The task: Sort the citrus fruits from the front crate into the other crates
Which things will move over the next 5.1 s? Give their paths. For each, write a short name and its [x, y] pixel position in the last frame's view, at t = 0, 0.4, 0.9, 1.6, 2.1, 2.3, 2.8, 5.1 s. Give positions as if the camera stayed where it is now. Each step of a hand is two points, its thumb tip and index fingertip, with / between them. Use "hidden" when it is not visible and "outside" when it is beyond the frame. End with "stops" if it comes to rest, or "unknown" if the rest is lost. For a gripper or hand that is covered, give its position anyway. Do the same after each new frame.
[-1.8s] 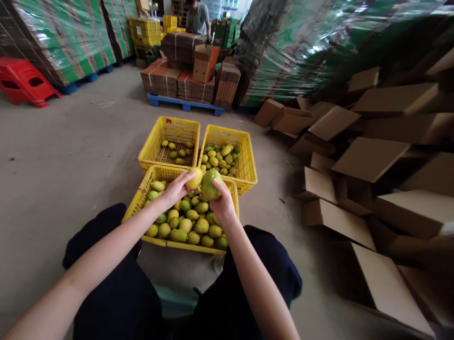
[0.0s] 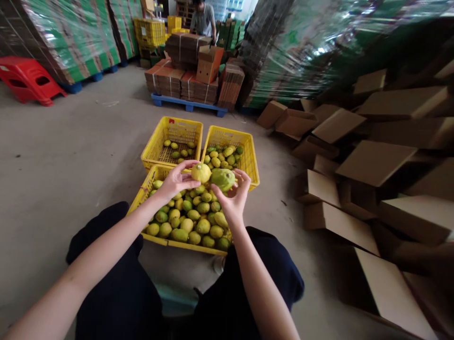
small yellow lemon: [201, 173] [191, 175] [187, 181] [186, 225] [184, 150] hidden hidden hidden
large green lemon: [223, 179] [221, 187] [215, 185] [227, 189] [232, 192] [222, 197] [204, 237] hidden
left hand: [202, 186]/[199, 164] [190, 163]/[201, 169] [187, 168]/[197, 170] [195, 212]/[195, 210] [159, 170]/[164, 172] [172, 197]/[172, 196] [171, 222]/[165, 216] [177, 222]/[171, 220]
right hand: [214, 186]/[231, 172] [235, 176]/[214, 176] [226, 177]/[214, 175] [237, 176]/[222, 178] [241, 181]/[229, 182] [227, 183]/[216, 187] [207, 203]/[205, 206] [201, 197]/[207, 190]

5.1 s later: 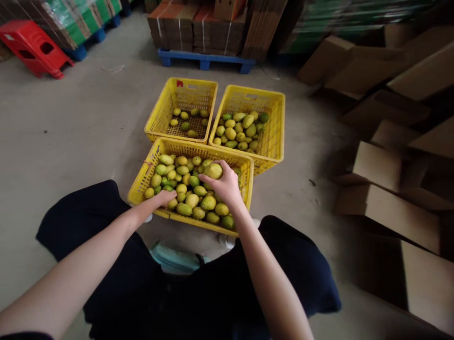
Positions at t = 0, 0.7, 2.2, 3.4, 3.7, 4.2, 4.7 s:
smooth yellow-green lemon: [214, 171] [219, 176] [235, 172] [219, 162] [203, 166] stops
large bumpy yellow-green lemon: [171, 202] [162, 144] [150, 135] [170, 158] [179, 167] stops
left hand: [181, 197]/[176, 195] [162, 160]/[155, 135] [130, 118]/[155, 119] [167, 139]/[176, 142] [178, 146]/[179, 151] [181, 152]/[189, 160] [178, 149]/[185, 155]
right hand: [200, 174]/[209, 166] [207, 173]/[216, 169] [244, 157]/[229, 162] [232, 149]/[222, 156] [189, 176]/[208, 155] [196, 170]/[203, 160] [188, 172]/[202, 159]

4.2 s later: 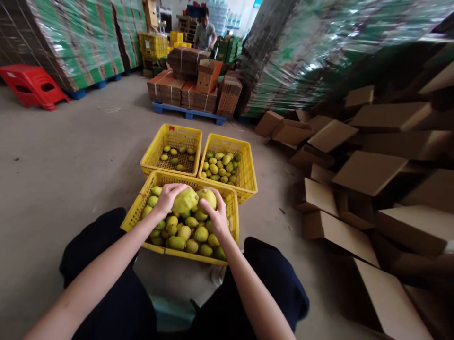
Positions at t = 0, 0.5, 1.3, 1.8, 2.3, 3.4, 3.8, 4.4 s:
smooth yellow-green lemon: [206, 199] [204, 199] [200, 199] [204, 197] [188, 189] [193, 189] [189, 185] [180, 194]
large bumpy yellow-green lemon: [184, 200] [183, 197] [180, 192] [183, 195] [180, 200] [213, 196] [214, 196] [208, 201]
left hand: [187, 185]/[192, 191] [183, 182]/[188, 187] [177, 180]/[189, 178] [179, 182]/[193, 181] [179, 186]/[186, 197] [200, 202]/[198, 182] [186, 178]/[190, 175] [182, 177]/[188, 184]
right hand: [200, 200]/[204, 192] [193, 202]/[202, 191] [198, 195]/[204, 189] [202, 195]/[205, 186] [171, 213]/[183, 190] [210, 206]/[215, 186] [220, 185]/[216, 186] [223, 185]/[205, 189]

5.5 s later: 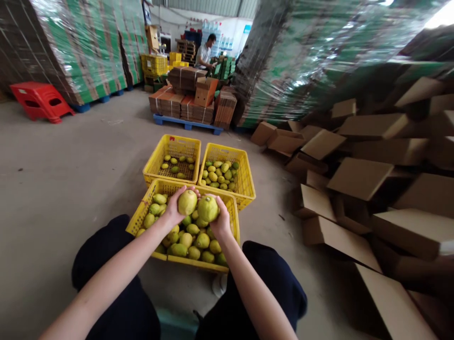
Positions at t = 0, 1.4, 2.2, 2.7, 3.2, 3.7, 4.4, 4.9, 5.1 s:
large bumpy yellow-green lemon: [208, 209] [211, 208] [230, 205] [216, 215] [207, 222] hidden hidden hidden hidden
right hand: [217, 194]/[211, 194] [223, 192]/[213, 194] [238, 197]/[231, 196] [219, 202]/[215, 206] [210, 207]/[208, 209] [242, 198]/[241, 193] [220, 240]/[222, 241] [200, 256]/[196, 258] [195, 248]/[191, 253]

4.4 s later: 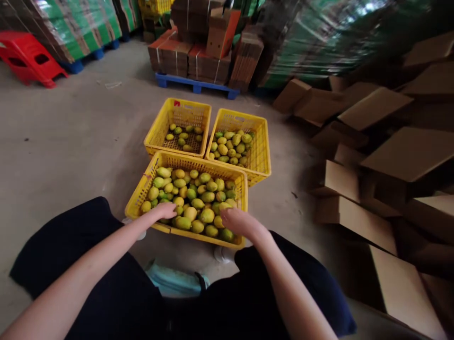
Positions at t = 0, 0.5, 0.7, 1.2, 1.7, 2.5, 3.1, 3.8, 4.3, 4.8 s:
large yellow lemon: [178, 202] [180, 204] [179, 202] [183, 190] [247, 190] [259, 190] [233, 172] [228, 172] [214, 184] [216, 185]
light green lemon: hidden hidden hidden hidden hidden hidden [206, 172] [207, 159] [196, 173] [196, 178]
left hand: [177, 214]/[178, 211] [186, 206]/[182, 199] [184, 207]/[179, 200] [179, 182]/[187, 195] [183, 192]/[187, 201] [188, 207]/[186, 203] [210, 189]/[206, 166] [199, 161]/[202, 155] [203, 163]/[200, 171] [196, 164]/[205, 174]
right hand: [226, 221]/[228, 223] [204, 235]/[199, 235] [199, 227]/[195, 231] [189, 223]/[183, 213] [249, 181]/[248, 177] [264, 178]/[261, 181] [218, 187]/[233, 167] [237, 171]/[233, 167] [209, 176]/[210, 179] [218, 168]/[212, 178]

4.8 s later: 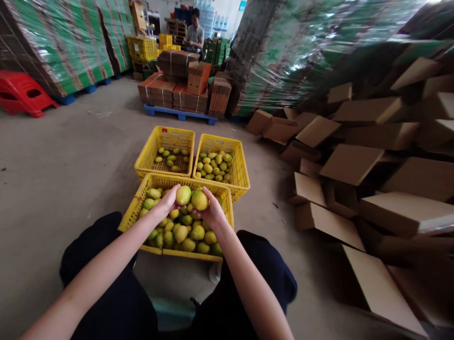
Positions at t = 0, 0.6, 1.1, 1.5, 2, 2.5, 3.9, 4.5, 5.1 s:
large yellow lemon: [200, 199] [206, 190] [206, 187] [205, 185] [198, 203] [195, 206] [200, 197] [196, 201] [204, 199]
light green lemon: [183, 195] [183, 193] [186, 185] [186, 182] [179, 198] [179, 197] [179, 196] [178, 194] [180, 190]
left hand: [182, 183]/[191, 191] [186, 183]/[183, 184] [193, 192]/[189, 176] [190, 191]/[190, 174] [179, 181]/[185, 184] [180, 179]/[182, 186] [181, 178]/[184, 186] [174, 180]/[176, 185] [177, 184]/[184, 179]
right hand: [201, 185]/[196, 194] [198, 189]/[214, 184] [197, 194]/[210, 179] [199, 193]/[209, 178] [193, 195]/[197, 194] [198, 189]/[193, 196] [190, 200]/[200, 187] [192, 196]/[202, 193] [209, 187]/[205, 187]

